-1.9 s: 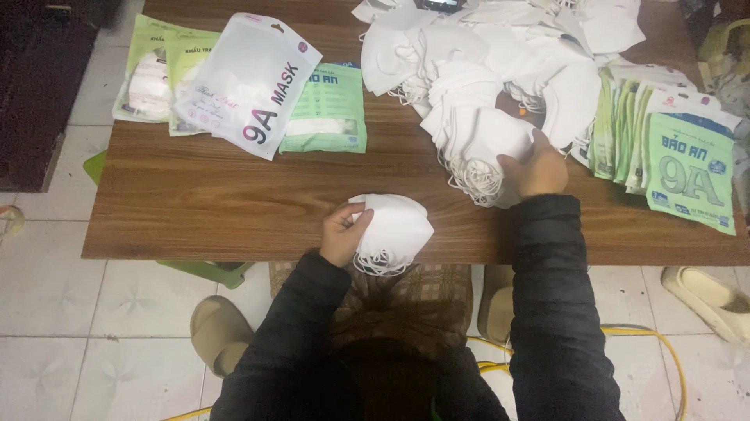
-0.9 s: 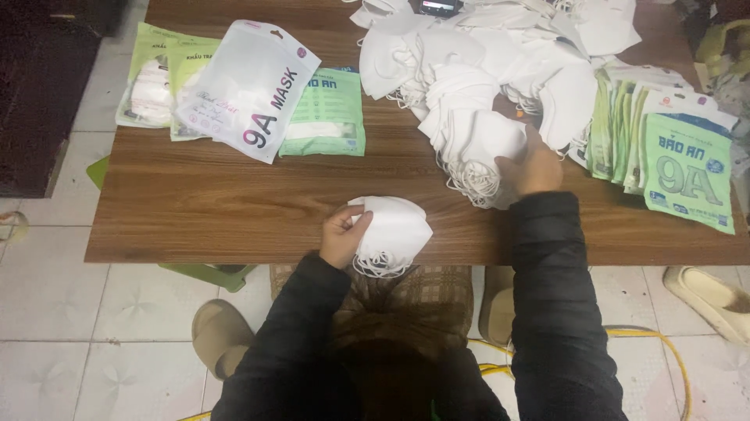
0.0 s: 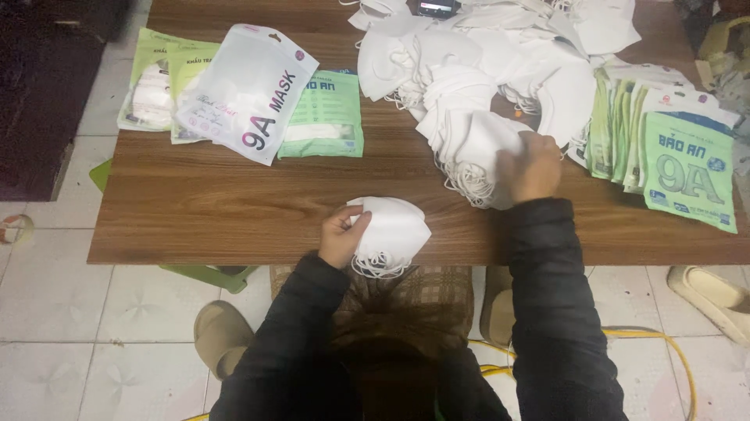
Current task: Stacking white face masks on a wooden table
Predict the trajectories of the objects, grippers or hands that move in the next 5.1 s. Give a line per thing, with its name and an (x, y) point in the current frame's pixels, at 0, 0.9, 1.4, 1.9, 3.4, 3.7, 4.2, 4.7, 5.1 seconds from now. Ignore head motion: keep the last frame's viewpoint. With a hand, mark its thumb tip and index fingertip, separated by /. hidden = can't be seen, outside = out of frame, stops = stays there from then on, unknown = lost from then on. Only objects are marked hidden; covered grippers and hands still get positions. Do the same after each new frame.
white face mask: (497, 144) (391, 226) (387, 225) (423, 207) hidden hidden hidden hidden hidden
white face mask: hidden hidden hidden hidden (493, 136) (493, 136) (492, 139) (491, 141) (462, 165)
right hand: (505, 154)/(520, 136) (413, 207)/(411, 211) (410, 212)/(408, 210) (443, 196)/(442, 193) (492, 150)/(520, 129) (493, 151)/(519, 127) (492, 151)/(514, 129) (494, 153)/(512, 131) (476, 157)/(477, 155)

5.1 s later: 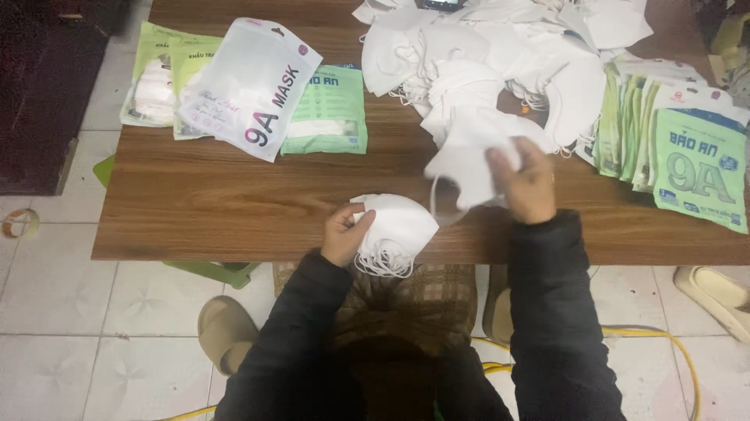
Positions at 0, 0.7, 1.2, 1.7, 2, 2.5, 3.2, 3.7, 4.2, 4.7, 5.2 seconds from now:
stack of white face masks: (393, 233) (390, 235) (362, 219) (335, 214) (377, 227) (393, 226) (398, 222) (394, 219) (394, 221) (397, 227) (400, 230)
white face mask: (471, 164) (391, 228) hidden hidden hidden hidden hidden hidden hidden hidden hidden
small bunch of white face masks: hidden hidden hidden (395, 224) (490, 152) (493, 142) hidden hidden hidden hidden hidden
white face mask: hidden hidden hidden hidden hidden hidden (500, 131) (443, 188) (397, 215) hidden hidden
left hand: (371, 211)/(369, 204) (374, 212)/(371, 206) (322, 205)/(322, 197) (307, 206)/(312, 194) (347, 211)/(348, 201) (366, 208)/(370, 199) (374, 205)/(376, 196) (373, 201)/(375, 193) (370, 204)/(373, 197) (373, 209)/(375, 200) (375, 213)/(378, 202)
right hand: (486, 156)/(487, 153) (401, 216)/(404, 213) (394, 229)/(415, 200) (402, 228)/(413, 201) (491, 163)/(517, 133) (502, 150)/(527, 120) (508, 142)/(526, 117) (460, 185)/(465, 179) (410, 211)/(412, 203) (510, 141)/(515, 135) (499, 150)/(531, 123)

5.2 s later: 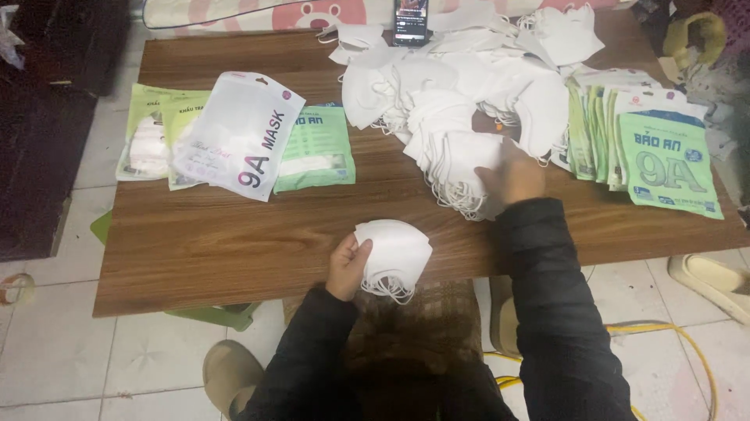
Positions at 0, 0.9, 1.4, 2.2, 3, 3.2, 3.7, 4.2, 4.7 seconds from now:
white face mask: (476, 160) (405, 243) (389, 249) hidden hidden hidden hidden hidden hidden
white face mask: hidden hidden hidden (469, 159) (469, 156) (469, 156) (470, 156) (406, 239) (389, 251)
right hand: (478, 169)/(503, 141) (421, 227)/(426, 216) (406, 236)/(410, 227) (472, 166)/(495, 138) (474, 167)/(486, 145) (472, 166)/(484, 143) (474, 164)/(479, 154) (416, 221)/(417, 212) (404, 227)/(409, 216)

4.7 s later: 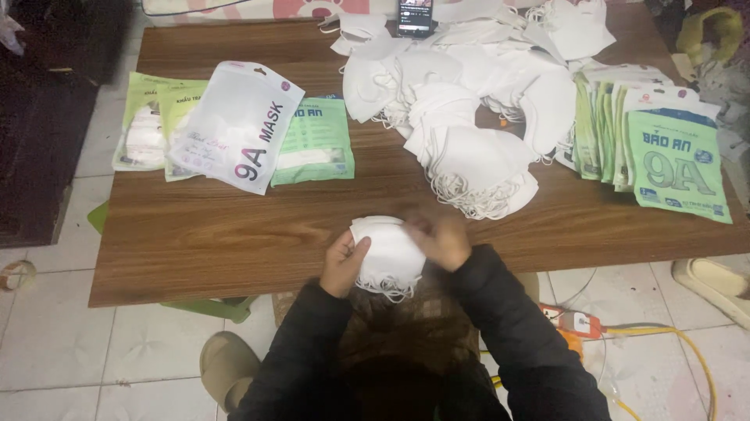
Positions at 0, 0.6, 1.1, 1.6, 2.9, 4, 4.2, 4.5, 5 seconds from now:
white face mask: hidden (473, 149) (473, 149) (471, 148) (395, 231) hidden hidden hidden hidden
white face mask: hidden hidden hidden hidden hidden (474, 148) (475, 150) (476, 151) (416, 212)
left hand: (366, 238)/(367, 226) (369, 242)/(359, 218) (379, 247)/(374, 227) (381, 250)/(381, 235) (357, 235)/(369, 234) (368, 233)/(379, 236) stops
right hand: (406, 223)/(411, 212) (475, 165)/(496, 141) (475, 166)/(495, 147) (476, 165)/(490, 150) (425, 221)/(419, 217) (479, 159)/(499, 133) (479, 163)/(500, 135) (480, 163)/(496, 144) (425, 208)/(434, 191)

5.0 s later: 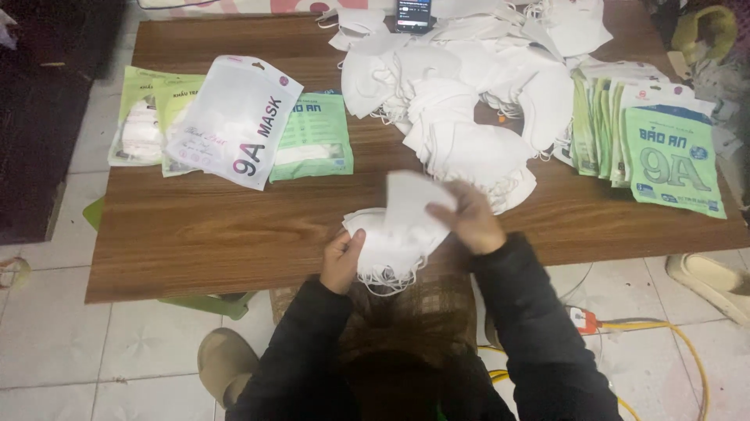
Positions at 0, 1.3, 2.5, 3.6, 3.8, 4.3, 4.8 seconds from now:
white face mask: hidden hidden (482, 152) (409, 215) (389, 235) hidden hidden
right hand: (425, 208)/(433, 190) (480, 166)/(508, 136) (434, 192)/(444, 174) (434, 201)/(439, 194) (408, 226)/(414, 219) (468, 161)/(483, 140) (474, 163)/(490, 140)

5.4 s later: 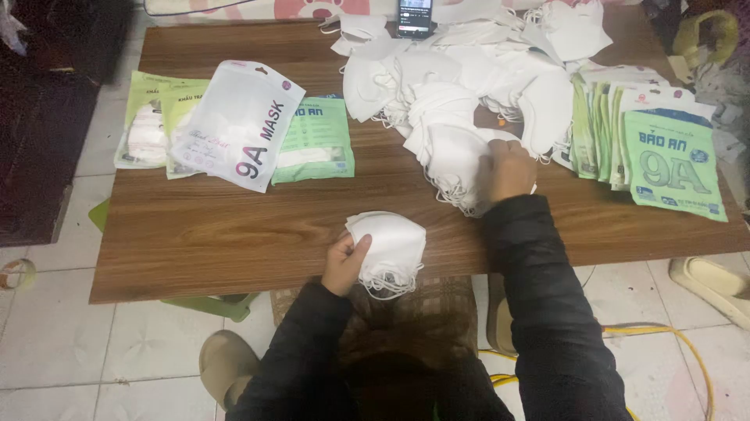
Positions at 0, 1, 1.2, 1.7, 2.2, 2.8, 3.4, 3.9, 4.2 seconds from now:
stack of white face masks: (388, 249) (385, 248) (388, 246) (390, 247) (389, 247) (385, 244) (381, 241) (323, 227) (343, 231)
white face mask: (471, 152) (411, 218) (394, 237) hidden hidden hidden hidden hidden hidden
white face mask: hidden hidden hidden (478, 150) (468, 149) (453, 179) (383, 235) hidden hidden
small bunch of white face masks: hidden hidden hidden hidden hidden hidden hidden (382, 239) (441, 169)
left hand: (370, 236)/(374, 241) (371, 232)/(376, 241) (363, 230)/(375, 241) (371, 231)/(377, 234) (371, 234)/(375, 237) (370, 230)/(371, 223) (359, 227)/(366, 223) (300, 223)/(311, 218) (317, 223)/(322, 222)
right hand: (488, 159)/(491, 147) (439, 201)/(443, 197) (423, 220)/(427, 216) (458, 177)/(465, 173) (468, 161)/(490, 132) (476, 169)/(481, 165) (408, 219)/(412, 214) (382, 236)/(395, 208) (441, 172)/(467, 148)

